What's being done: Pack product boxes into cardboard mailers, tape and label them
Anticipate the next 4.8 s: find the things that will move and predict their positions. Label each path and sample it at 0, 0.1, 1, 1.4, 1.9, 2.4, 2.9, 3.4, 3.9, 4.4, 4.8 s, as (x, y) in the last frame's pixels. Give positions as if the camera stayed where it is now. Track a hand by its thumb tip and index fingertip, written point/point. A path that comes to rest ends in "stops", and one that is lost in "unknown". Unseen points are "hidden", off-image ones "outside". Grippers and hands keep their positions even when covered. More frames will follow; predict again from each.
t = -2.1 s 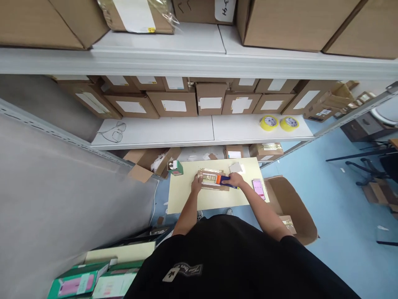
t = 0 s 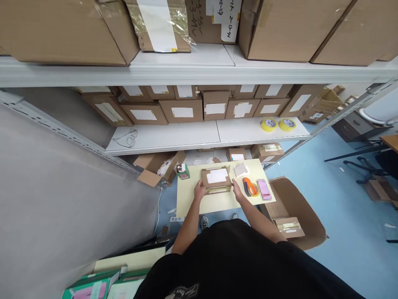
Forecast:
small brown cardboard mailer box: (216, 179) (217, 182) (223, 180) (223, 180) (222, 182) (218, 182) (221, 184) (213, 215) outside outside outside
right hand: (233, 180)/(230, 179) (230, 183)/(229, 183) (232, 192)/(229, 183) (237, 178)/(235, 175) (233, 188)/(229, 184) (225, 182)/(223, 172) (227, 176)/(225, 169) (216, 195)/(210, 188) outside outside outside

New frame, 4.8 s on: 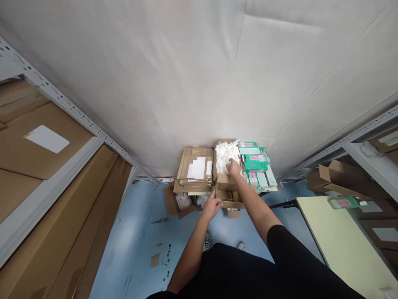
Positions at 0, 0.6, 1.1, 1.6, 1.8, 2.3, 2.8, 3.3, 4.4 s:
small brown cardboard mailer box: (229, 193) (243, 195) (302, 209) (390, 256) (387, 253) (369, 234) (372, 234) (372, 234) (369, 240)
green product box: (344, 203) (344, 203) (344, 203) (344, 203) (344, 203) (344, 203) (339, 193) (348, 199) (348, 238)
small white packet: (229, 164) (237, 197) (290, 208) (366, 246) (367, 245) (356, 228) (362, 229) hidden hidden
left hand: (221, 205)/(222, 203) (230, 207)/(232, 205) (278, 213)/(279, 212) (340, 239)/(341, 238) (336, 235)/(339, 235) (338, 220)/(343, 220) (345, 193)/(349, 182) (358, 194)/(366, 191) (339, 231)/(347, 228)
right hand: (228, 165)/(229, 160) (243, 191)/(244, 180) (313, 205)/(315, 195) outside outside (382, 231)/outside unknown

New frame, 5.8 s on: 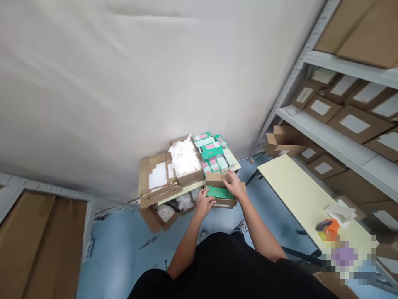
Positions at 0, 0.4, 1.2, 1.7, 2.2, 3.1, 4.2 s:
small brown cardboard mailer box: (221, 190) (194, 194) (193, 187) (191, 184) (226, 174) (308, 178) (308, 178)
green product box: (220, 193) (191, 196) (191, 189) (188, 186) (227, 176) (313, 176) (311, 174)
small white packet: hidden hidden (192, 162) (192, 176) (224, 177) (305, 178) (307, 177)
left hand: (214, 201)/(215, 199) (190, 206)/(190, 205) (190, 200)/(190, 199) (189, 196)/(190, 194) (221, 185)/(222, 184) (293, 181)/(293, 181) (294, 180)/(296, 169)
right hand: (223, 180)/(223, 171) (194, 171)/(194, 165) (191, 163)/(191, 163) (195, 179)/(193, 174) (237, 170)/(235, 164) (330, 183)/(336, 179) (316, 188)/(317, 191)

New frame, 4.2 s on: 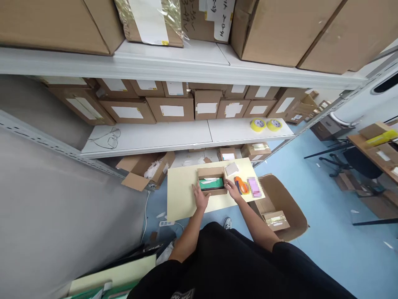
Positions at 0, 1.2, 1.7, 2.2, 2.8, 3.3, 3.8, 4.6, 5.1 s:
orange and blue tape dispenser: (241, 185) (241, 185) (238, 183) (236, 185) (231, 184) (216, 182) (217, 179) (215, 175) (217, 180)
left hand: (209, 193)/(198, 183) (207, 178)/(203, 173) (205, 180)/(196, 175) (204, 181)/(196, 176) (204, 181)/(197, 177) (201, 178)/(199, 176) (214, 177)/(212, 173) (215, 175)/(215, 177) (214, 176)/(214, 178)
right hand: (224, 186)/(224, 181) (226, 192)/(223, 184) (244, 180)/(245, 172) (235, 189)/(238, 187) (234, 188)/(235, 185) (218, 186)/(219, 184) (221, 189)/(220, 184) (221, 186)/(219, 180) (221, 184)/(221, 181)

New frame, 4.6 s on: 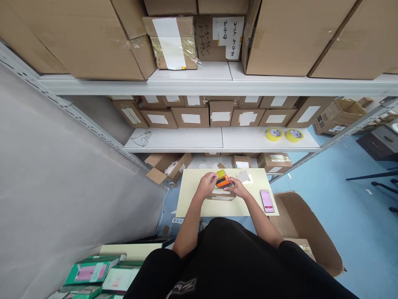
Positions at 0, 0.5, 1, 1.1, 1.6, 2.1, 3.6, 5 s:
orange and blue tape dispenser: (223, 180) (225, 185) (236, 187) (236, 186) (231, 186) (230, 187) (236, 191) (240, 180)
left hand: (218, 178)/(218, 179) (217, 179)/(218, 181) (201, 177)/(201, 178) (200, 179)/(201, 180) (205, 186)/(204, 188) (206, 184)/(205, 186) unknown
right hand: (223, 190)/(223, 184) (224, 188)/(226, 186) (234, 187)/(240, 190) (234, 187)/(241, 190) (228, 187)/(236, 187) (228, 187)/(235, 187) (231, 191)/(242, 192) (237, 182)/(245, 182)

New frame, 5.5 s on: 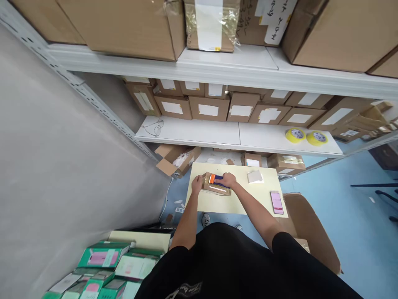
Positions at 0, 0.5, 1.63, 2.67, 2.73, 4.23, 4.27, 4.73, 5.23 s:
small brown cardboard mailer box: (216, 185) hidden (222, 183) (223, 181) (224, 181) (230, 177) stops
orange and blue tape dispenser: (216, 179) (225, 181) (233, 183) (239, 188) (239, 187) (257, 192) stops
right hand: (214, 180)/(223, 180) (222, 183)/(230, 182) (232, 186)/(239, 185) (234, 186)/(239, 185) (237, 186)/(241, 186) (235, 194)/(234, 185) (235, 194)/(234, 185) (260, 183)/(259, 180) (263, 170)/(262, 174)

